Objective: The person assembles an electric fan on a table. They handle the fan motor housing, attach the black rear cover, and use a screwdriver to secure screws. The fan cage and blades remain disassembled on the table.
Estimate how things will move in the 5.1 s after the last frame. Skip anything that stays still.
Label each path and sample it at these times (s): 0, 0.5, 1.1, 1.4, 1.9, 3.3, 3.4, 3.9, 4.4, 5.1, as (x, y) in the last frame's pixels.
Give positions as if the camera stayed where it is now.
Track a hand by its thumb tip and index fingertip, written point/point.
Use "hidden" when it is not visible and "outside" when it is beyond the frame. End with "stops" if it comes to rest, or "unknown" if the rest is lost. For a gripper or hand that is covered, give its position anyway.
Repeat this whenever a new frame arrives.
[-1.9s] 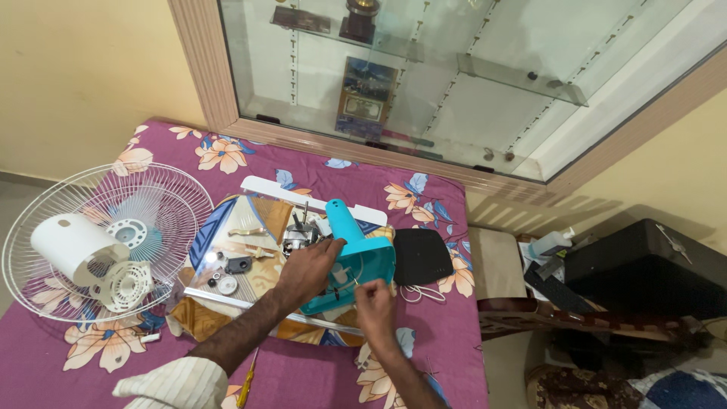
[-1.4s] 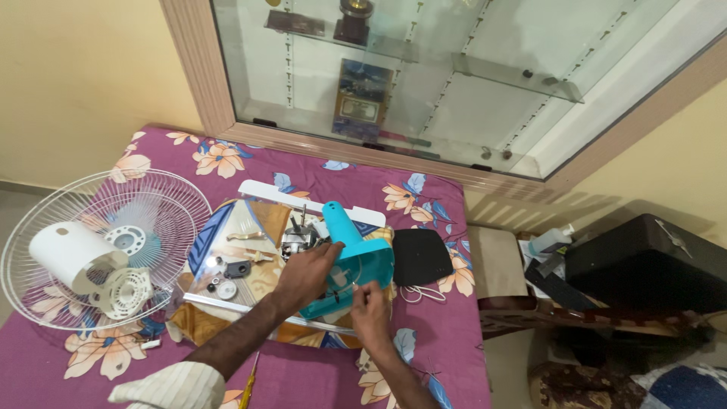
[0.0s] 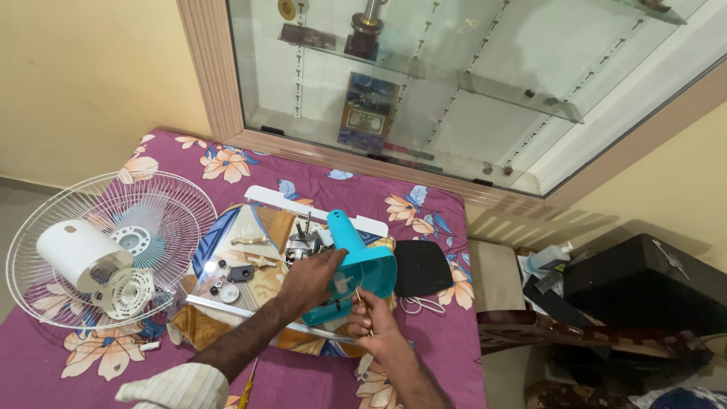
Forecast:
teal fan base with motor: (354, 273) (363, 288) (368, 295) (389, 306) (398, 313) (358, 297) (362, 298) (348, 297) stops
black vented cover plate: (423, 268) (423, 268) (423, 268) (423, 268) (423, 268) (423, 268) (423, 268) (423, 268) (423, 268) (443, 279)
yellow-handled screwdriver: (365, 309) (382, 349) (386, 351) (409, 319) (415, 335) (442, 340) (446, 340) (447, 328) (434, 318) (459, 327)
left hand: (329, 287)/(344, 253) (334, 285)/(357, 262) (338, 297)/(338, 290) (370, 341)/(370, 314) (372, 381)/(378, 331) (319, 299)/(316, 260) (331, 293)/(342, 265) (420, 340)/(429, 331) (428, 341)/(412, 306) (444, 330)/(420, 304)
right hand: (360, 290)/(359, 301) (379, 325)/(373, 338) (376, 323)/(383, 334) (372, 305)/(397, 312) (385, 329)/(395, 324) (425, 331)/(438, 338) (429, 331)/(442, 337) (433, 318)/(438, 321) (426, 298)/(425, 291) (448, 308)/(456, 309)

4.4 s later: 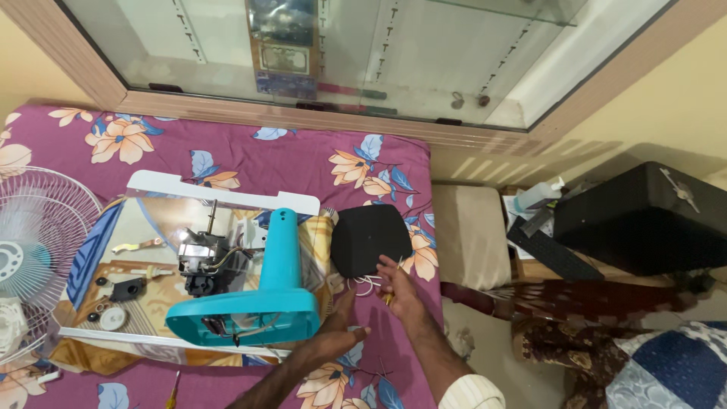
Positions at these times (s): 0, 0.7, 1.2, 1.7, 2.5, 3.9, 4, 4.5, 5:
teal fan base with motor: (252, 309) (252, 309) (252, 309) (252, 309) (269, 280) (274, 272) (274, 272) (246, 307) (238, 301)
black vented cover plate: (370, 240) (389, 253) (421, 281) (307, 348) (235, 350) (245, 333) (248, 330) (241, 324) (241, 323)
yellow-handled screwdriver: (391, 289) (416, 298) (430, 345) (366, 399) (346, 345) hidden hidden (355, 303) (374, 294)
left hand: (368, 330)/(354, 288) (384, 320)/(362, 286) (380, 321)/(379, 310) (282, 356)/(288, 329) (213, 345)/(216, 326) (215, 310)/(202, 305) (218, 307)/(204, 296) (190, 304)/(204, 278) (179, 289)/(202, 276)
right hand: (380, 269)/(382, 259) (404, 278)/(413, 278) (427, 313)/(439, 325) (348, 375)/(362, 381) (316, 339)/(328, 327) (325, 312)/(339, 303) (326, 313)/(338, 304) (335, 297)/(347, 290) (367, 283)/(362, 277)

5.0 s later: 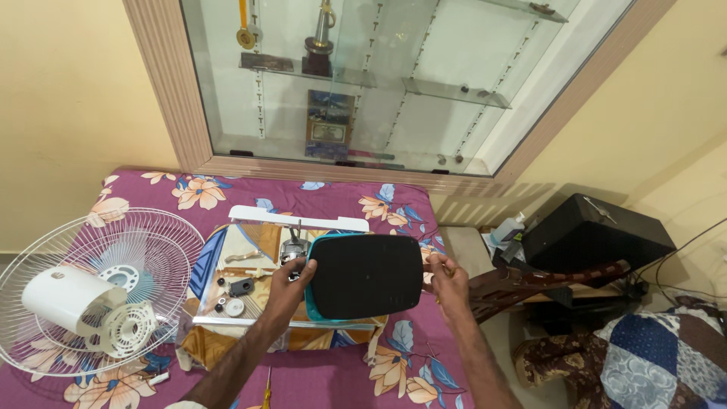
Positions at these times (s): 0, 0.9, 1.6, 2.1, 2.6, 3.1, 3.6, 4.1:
teal fan base with motor: (346, 276) (348, 267) (353, 269) (350, 273) (345, 278) (347, 277) (350, 276) (332, 260)
black vented cover plate: (366, 276) (424, 285) (396, 362) (419, 318) (419, 322) (416, 319) (467, 308) (379, 301)
yellow-handled screwdriver: (437, 267) (489, 272) (400, 315) (405, 294) (412, 288) (421, 280) (464, 262) (359, 259)
left hand: (313, 263)/(315, 263) (302, 258)/(306, 259) (311, 255)/(310, 255) (307, 261)/(307, 255) (300, 260)/(300, 256) (298, 261)/(299, 260) (301, 262)/(292, 253) (321, 273)/(330, 258)
right hand: (434, 258)/(425, 259) (471, 257)/(455, 252) (387, 339)/(391, 323) (413, 313)/(405, 295) (414, 303)/(415, 291) (418, 295)/(419, 278) (455, 281)/(455, 270) (355, 277)/(351, 260)

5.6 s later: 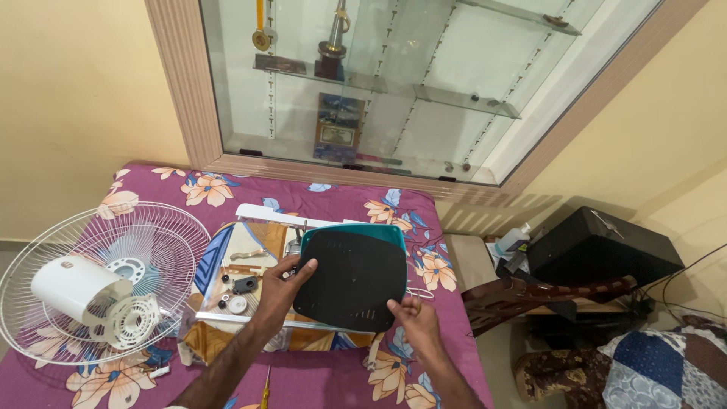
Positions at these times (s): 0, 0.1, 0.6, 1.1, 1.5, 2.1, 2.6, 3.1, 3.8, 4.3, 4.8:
teal fan base with motor: (354, 257) (354, 256) (346, 283) (346, 278) (350, 274) (351, 274) (353, 271) (352, 269) (356, 268) (346, 276) (356, 259)
black vented cover plate: (352, 279) (354, 278) (360, 276) (357, 273) (357, 269) (358, 272) (357, 273) (359, 271) (362, 271) (379, 265) (444, 240)
yellow-handled screwdriver: (411, 307) (413, 299) (422, 292) (423, 287) (424, 283) (424, 286) (425, 288) (425, 288) (427, 285) (446, 295) (463, 305)
left hand: (314, 265)/(316, 263) (317, 267)/(317, 265) (317, 280)/(316, 270) (310, 279)/(302, 245) (305, 273)/(301, 249) (309, 276)/(305, 257) (306, 270)/(304, 260) (314, 277)/(311, 257) (314, 273)/(311, 257) (322, 280)/(316, 255) (315, 263)/(306, 256)
right hand: (390, 304)/(397, 308) (396, 296)/(405, 299) (405, 287)/(412, 288) (406, 285)/(410, 287) (409, 280)/(408, 282) (407, 282)/(406, 284) (408, 286)/(412, 275) (409, 284)/(412, 273) (409, 278)/(415, 272) (430, 274)/(434, 268) (461, 278)/(457, 265)

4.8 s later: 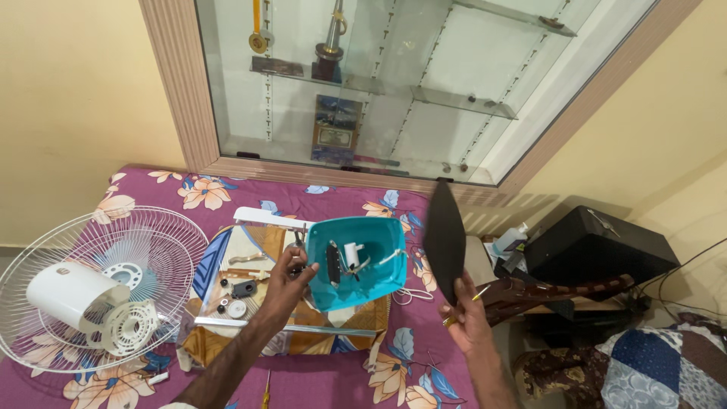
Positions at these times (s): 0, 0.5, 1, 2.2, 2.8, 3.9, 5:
teal fan base with motor: (356, 262) (351, 265) (333, 261) (341, 266) (357, 254) (359, 261) (351, 256)
black vented cover plate: (444, 242) (401, 303) (368, 289) (368, 267) (365, 272) (365, 264) (353, 257)
yellow-handled screwdriver: (463, 308) (457, 268) (349, 245) (427, 271) (429, 263) (426, 264) (419, 273)
left hand: (315, 267)/(306, 260) (321, 273)/(321, 252) (335, 286)/(335, 275) (315, 274)/(314, 254) (320, 275)/(315, 243) (317, 266)/(310, 240) (312, 262)/(297, 231)
right hand: (461, 281)/(457, 267) (436, 275)/(435, 266) (341, 263)/(340, 246) (412, 265)/(421, 258) (413, 256)/(415, 255) (414, 251)/(413, 252) (398, 252)/(403, 243)

